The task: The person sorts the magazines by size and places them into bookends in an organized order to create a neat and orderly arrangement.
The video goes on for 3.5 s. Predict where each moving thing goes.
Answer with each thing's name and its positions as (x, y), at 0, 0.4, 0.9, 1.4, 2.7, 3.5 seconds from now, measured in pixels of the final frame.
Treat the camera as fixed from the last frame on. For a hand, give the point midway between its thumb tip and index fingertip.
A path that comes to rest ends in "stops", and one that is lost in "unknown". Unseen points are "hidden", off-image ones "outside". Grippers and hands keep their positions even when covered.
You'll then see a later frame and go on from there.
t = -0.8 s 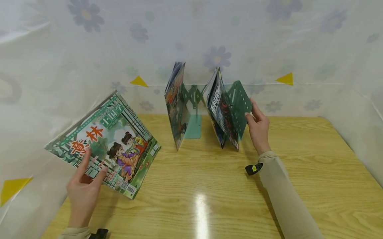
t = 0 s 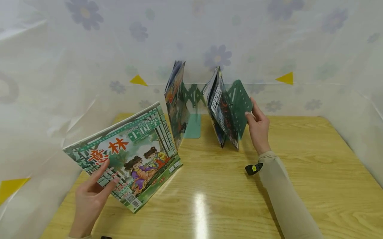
green illustrated magazines: (129, 155) (145, 150) (164, 137) (171, 126) (182, 106) (185, 102)
left hand: (113, 172) (135, 167) (159, 156) (167, 144) (184, 119) (187, 112)

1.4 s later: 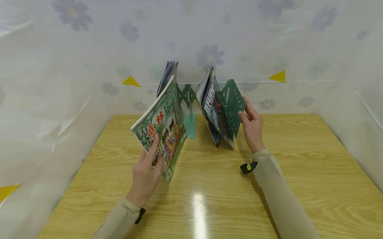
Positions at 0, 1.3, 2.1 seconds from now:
green illustrated magazines: (164, 127) (176, 107) (178, 102)
left hand: (161, 145) (178, 120) (180, 112)

